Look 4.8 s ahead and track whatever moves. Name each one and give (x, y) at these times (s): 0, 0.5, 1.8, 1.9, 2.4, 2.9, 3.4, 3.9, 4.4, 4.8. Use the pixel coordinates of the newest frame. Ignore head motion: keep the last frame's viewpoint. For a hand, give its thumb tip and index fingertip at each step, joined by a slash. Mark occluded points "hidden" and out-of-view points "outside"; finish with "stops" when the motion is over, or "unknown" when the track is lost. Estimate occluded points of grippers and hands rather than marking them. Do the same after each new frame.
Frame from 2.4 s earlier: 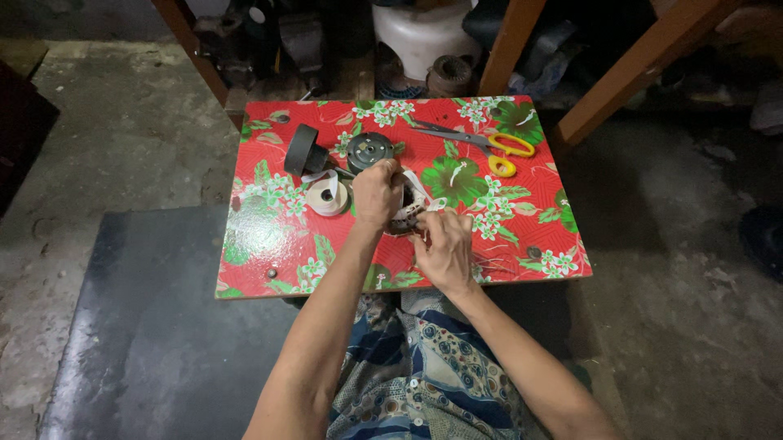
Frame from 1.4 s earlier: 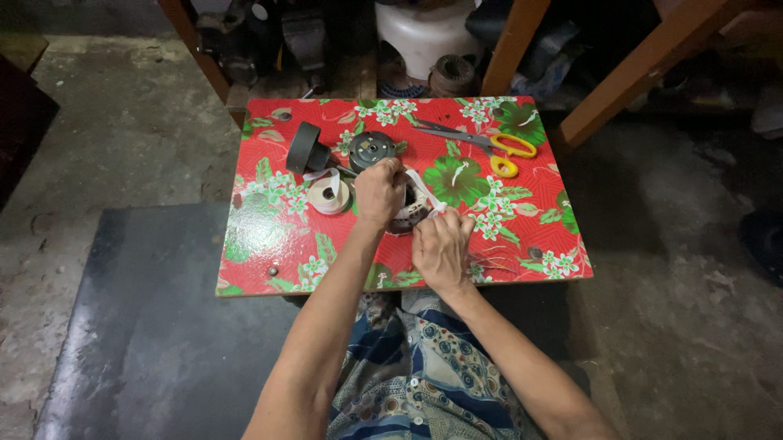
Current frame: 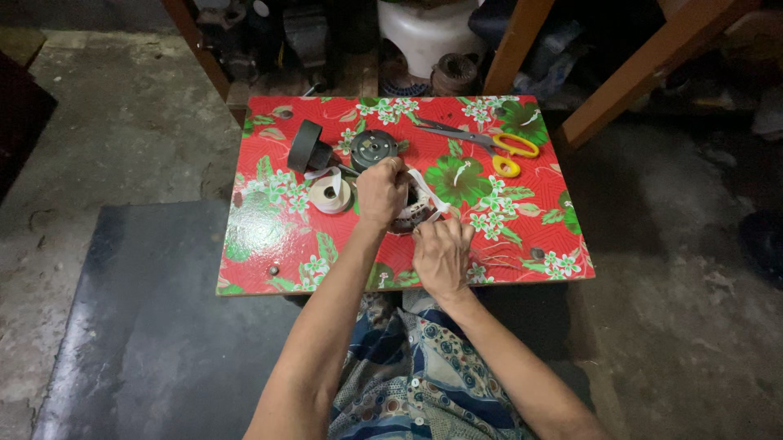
strip of white cloth tape: (427, 191) (426, 190) (424, 193) (424, 193) (431, 219) (436, 236) stops
left hand: (404, 173)/(403, 171) (405, 174)/(402, 171) (409, 180)/(407, 175) (411, 188)/(407, 183) (416, 217)/(421, 211) (416, 238)/(419, 228) (417, 239)/(419, 230) stops
right hand: (414, 233)/(420, 231) (416, 228)/(423, 232) (432, 201)/(445, 198) (442, 178)/(445, 177) (411, 200)/(391, 193) (417, 204)/(396, 206) (411, 202)/(401, 200) (409, 203)/(404, 201) (396, 200)/(400, 198) (393, 201)/(400, 202)

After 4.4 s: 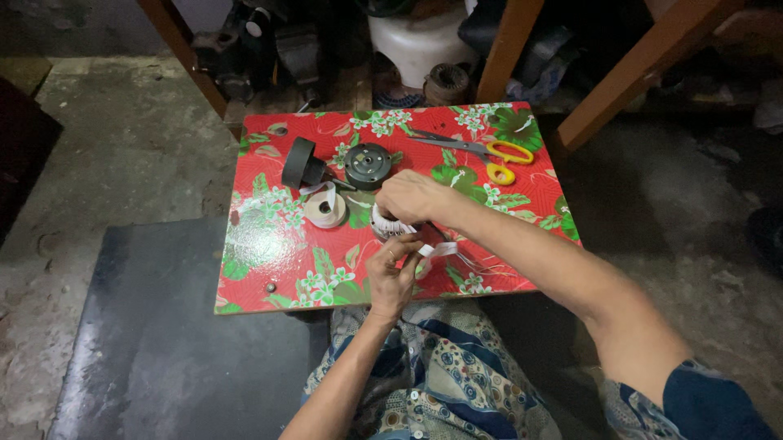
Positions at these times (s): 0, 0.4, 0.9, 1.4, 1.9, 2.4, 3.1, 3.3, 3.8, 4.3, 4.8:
strip of white cloth tape: (436, 249) (435, 248) (435, 249) (435, 249) (435, 249) (401, 205) (412, 173) (409, 209) (410, 226) stops
left hand: (419, 253)/(419, 244) (418, 252)/(418, 244) (418, 251)/(419, 242) (420, 251)/(420, 241) (417, 252)/(421, 241) (416, 243)/(419, 231) (421, 249)/(424, 237) (423, 245)/(424, 239) (420, 242)/(399, 240) (402, 230)/(393, 214) (409, 230)/(406, 213)
right hand: (392, 211)/(396, 209) (389, 212)/(396, 213) (397, 215)/(402, 215) (410, 216)/(400, 214) (406, 207)/(403, 204) (404, 184)/(407, 178) (402, 116)/(408, 105) (414, 150)/(418, 125) (417, 221)/(417, 220) (409, 214)/(415, 208) (413, 211)/(421, 204)

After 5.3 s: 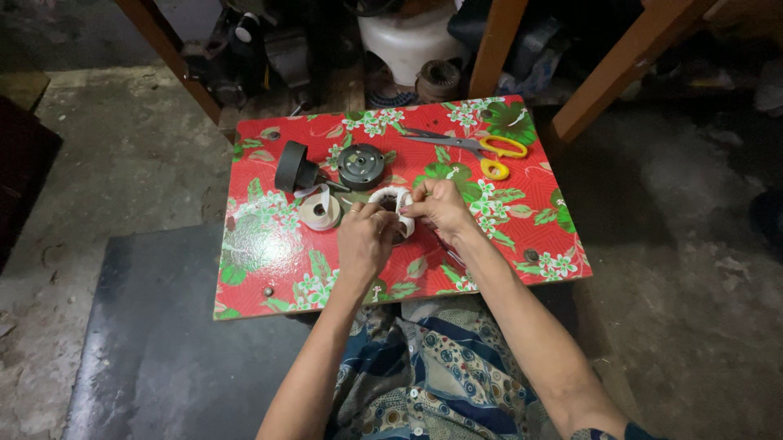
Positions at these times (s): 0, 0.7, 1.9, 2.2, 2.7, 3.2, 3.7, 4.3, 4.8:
left hand: (396, 226)/(395, 218) (388, 230)/(394, 220) (393, 227)/(394, 217) (396, 233)/(380, 200) (383, 230)/(390, 215) (376, 239)/(381, 218) (392, 204)/(394, 200) (397, 206)/(391, 209) (395, 198)/(391, 195)
right hand: (404, 210)/(416, 202) (419, 221)/(406, 208) (407, 219)/(390, 214) (403, 216)/(394, 212) (400, 213)/(398, 214) (401, 230)/(397, 227) (403, 234)/(400, 228) (405, 237)/(402, 229) (411, 232)/(405, 216)

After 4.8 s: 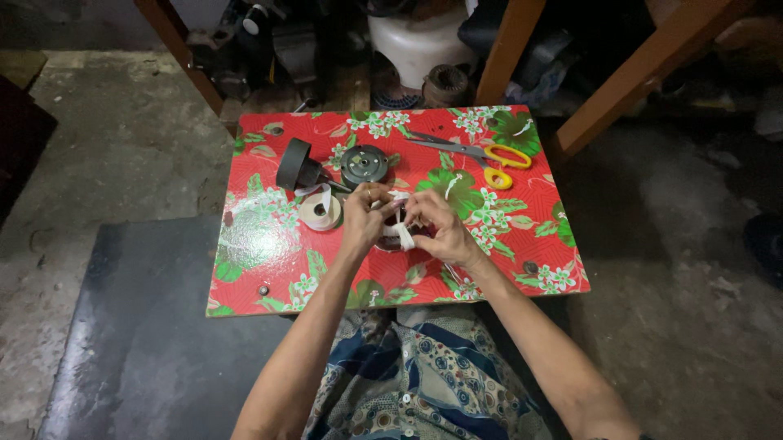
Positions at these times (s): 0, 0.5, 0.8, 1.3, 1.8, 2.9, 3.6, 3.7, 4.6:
strip of white cloth tape: (401, 230) (401, 226) (399, 216) (399, 212) (406, 201) (401, 198) stops
left hand: (398, 204)/(394, 201) (400, 196)/(394, 198) (394, 191)/(395, 194) (400, 184)/(398, 189) (411, 182)/(407, 187) (402, 178)/(400, 184) (405, 178)/(402, 186) (406, 181)/(403, 188) (396, 185)/(391, 193)

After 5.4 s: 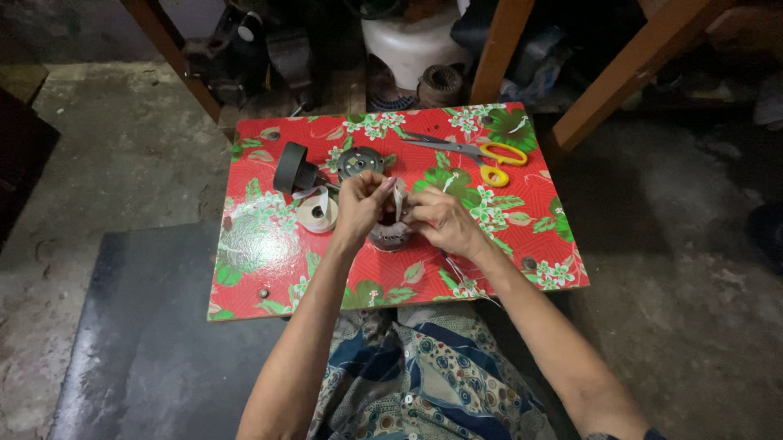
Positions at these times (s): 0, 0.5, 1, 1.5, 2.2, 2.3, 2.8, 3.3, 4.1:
strip of white cloth tape: (398, 199) (401, 197) (405, 194) (405, 185) (396, 183) (398, 178) (397, 174) (399, 188) (390, 184)
left hand: (391, 180)/(389, 189) (398, 179)/(399, 183) (405, 216)/(398, 193) (402, 200)/(401, 192) (392, 164)/(391, 165) (395, 161)/(395, 162) (388, 159)/(383, 158) (403, 239)/(389, 204) (407, 237)/(387, 215)
right hand: (413, 230)/(408, 221) (404, 215)/(403, 209) (406, 188)/(411, 196) (410, 185)/(408, 190) (399, 199)/(411, 182) (396, 206)/(399, 192) (394, 200)/(390, 196) (394, 192)/(392, 195) (389, 182)/(398, 195)

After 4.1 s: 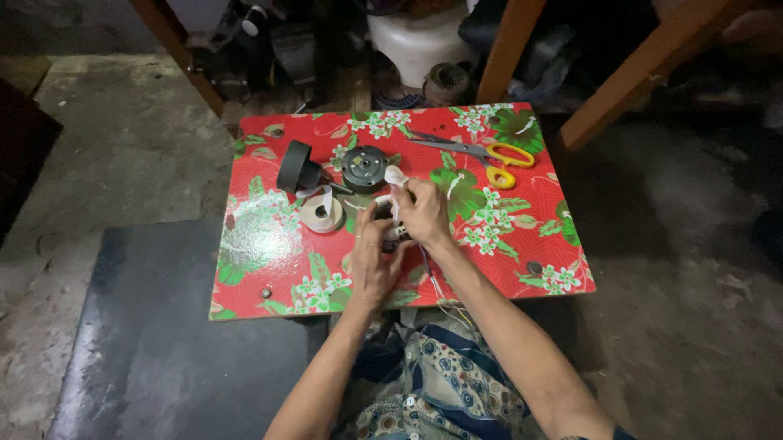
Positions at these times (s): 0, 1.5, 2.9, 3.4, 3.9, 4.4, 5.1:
strip of white cloth tape: (394, 187) (406, 208) (393, 195) (394, 191) (396, 188) (394, 175) (392, 161)
left hand: (410, 242)/(391, 220) (402, 238)/(393, 228) (400, 232)/(389, 226) (398, 230)/(392, 223) (403, 210)/(388, 205) (398, 194)/(390, 192) (385, 180)/(378, 182)
right hand: (393, 186)/(401, 198) (408, 183)/(409, 190) (389, 170)/(390, 188) (390, 168)/(391, 184) (393, 172)/(395, 185) (395, 164)/(392, 162) (415, 135)/(413, 130)

